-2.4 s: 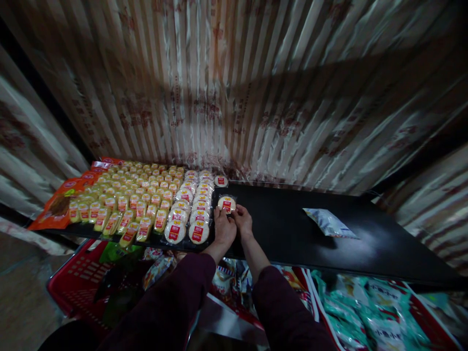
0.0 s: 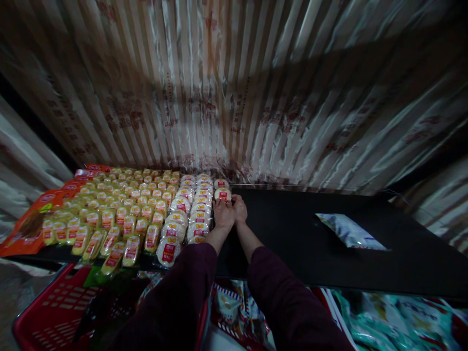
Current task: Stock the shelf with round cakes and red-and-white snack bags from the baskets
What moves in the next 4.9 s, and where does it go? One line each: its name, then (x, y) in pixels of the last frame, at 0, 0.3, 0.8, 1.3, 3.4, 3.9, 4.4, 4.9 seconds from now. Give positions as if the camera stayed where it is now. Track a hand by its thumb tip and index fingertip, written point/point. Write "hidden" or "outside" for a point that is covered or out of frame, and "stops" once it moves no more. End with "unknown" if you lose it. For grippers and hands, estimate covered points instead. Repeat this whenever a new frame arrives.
round white cake in clear wrapper with red label: hidden hidden hidden hidden (166, 299) (163, 307) (159, 316) (155, 322)
left hand: (227, 203)/(231, 205) (229, 205)/(232, 208) (229, 215)/(233, 216) (215, 266)/(220, 256) (158, 310)/(159, 311) (155, 304)/(157, 310) (146, 310)/(148, 299) (148, 325)/(147, 318)
right hand: (229, 203)/(230, 197) (231, 205)/(231, 199) (231, 217)/(229, 210) (218, 266)/(215, 251) unknown

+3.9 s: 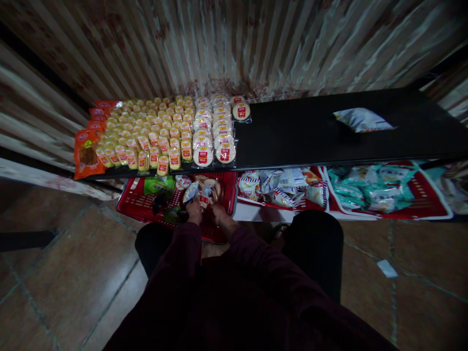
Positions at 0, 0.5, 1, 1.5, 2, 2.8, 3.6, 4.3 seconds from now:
round white cake in clear wrapper with red label: (205, 199) (204, 202) (203, 203) (206, 200) (210, 198) (219, 195) (212, 196) (209, 195)
left hand: (199, 197)/(202, 200) (195, 200)/(194, 196) (200, 204)/(198, 202) (201, 206)/(201, 205) (205, 206)/(204, 201) (218, 203)/(214, 194) (211, 201)/(211, 198) (205, 198)/(207, 196)

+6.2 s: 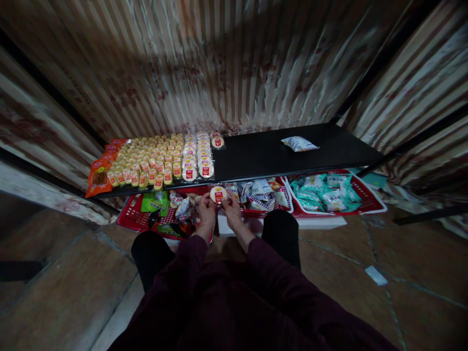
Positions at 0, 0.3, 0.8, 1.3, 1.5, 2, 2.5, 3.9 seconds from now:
round white cake in clear wrapper with red label: (219, 195) (223, 188) (226, 176) (228, 163) (229, 158) (228, 150) (224, 146) (220, 145)
left hand: (212, 202)/(211, 194) (215, 195)/(217, 187) (218, 185)/(218, 178) (221, 174)/(223, 168) (222, 169)/(225, 163) (225, 163)/(226, 155) (227, 154)/(226, 150) (224, 150)/(226, 150)
right hand: (223, 199)/(226, 190) (228, 190)/(229, 182) (232, 178)/(236, 172) (234, 166)/(236, 164) (234, 161)/(236, 160) (233, 154)/(235, 154) (228, 149)/(230, 149) (225, 151)/(227, 145)

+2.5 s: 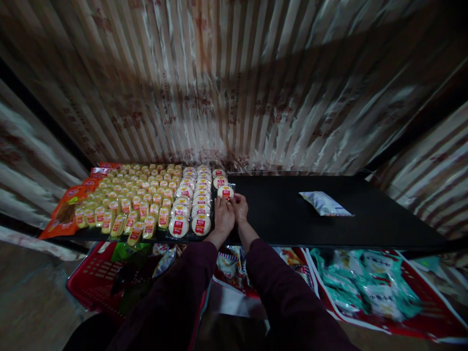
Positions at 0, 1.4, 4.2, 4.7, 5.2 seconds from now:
left hand: (229, 205)/(228, 197) (225, 196)/(228, 196) unknown

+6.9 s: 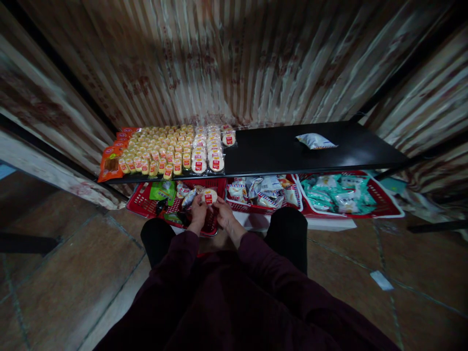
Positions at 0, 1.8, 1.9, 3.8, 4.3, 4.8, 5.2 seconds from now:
round white cake in clear wrapper with red label: (209, 197) (203, 197) (205, 197) (230, 187) (235, 180) (238, 171) (237, 167)

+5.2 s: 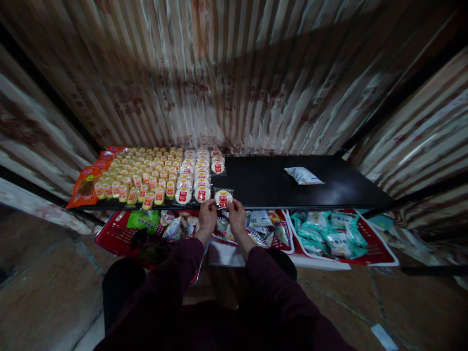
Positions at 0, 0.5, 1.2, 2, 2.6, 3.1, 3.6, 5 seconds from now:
round white cake in clear wrapper with red label: (223, 199) (225, 191) (225, 182) (224, 175) (219, 172) stops
left hand: (214, 207)/(215, 201) (216, 202)/(218, 194) (219, 195)/(222, 186) (223, 189)/(222, 178) (221, 186)/(221, 177) (221, 184)/(220, 178) (220, 182)/(221, 177) (225, 179)/(228, 175)
right hand: (230, 202)/(229, 199) (231, 194)/(231, 193) (231, 187)/(230, 185) (230, 179)/(229, 177) (226, 177)/(224, 174) (224, 177)/(226, 173) stops

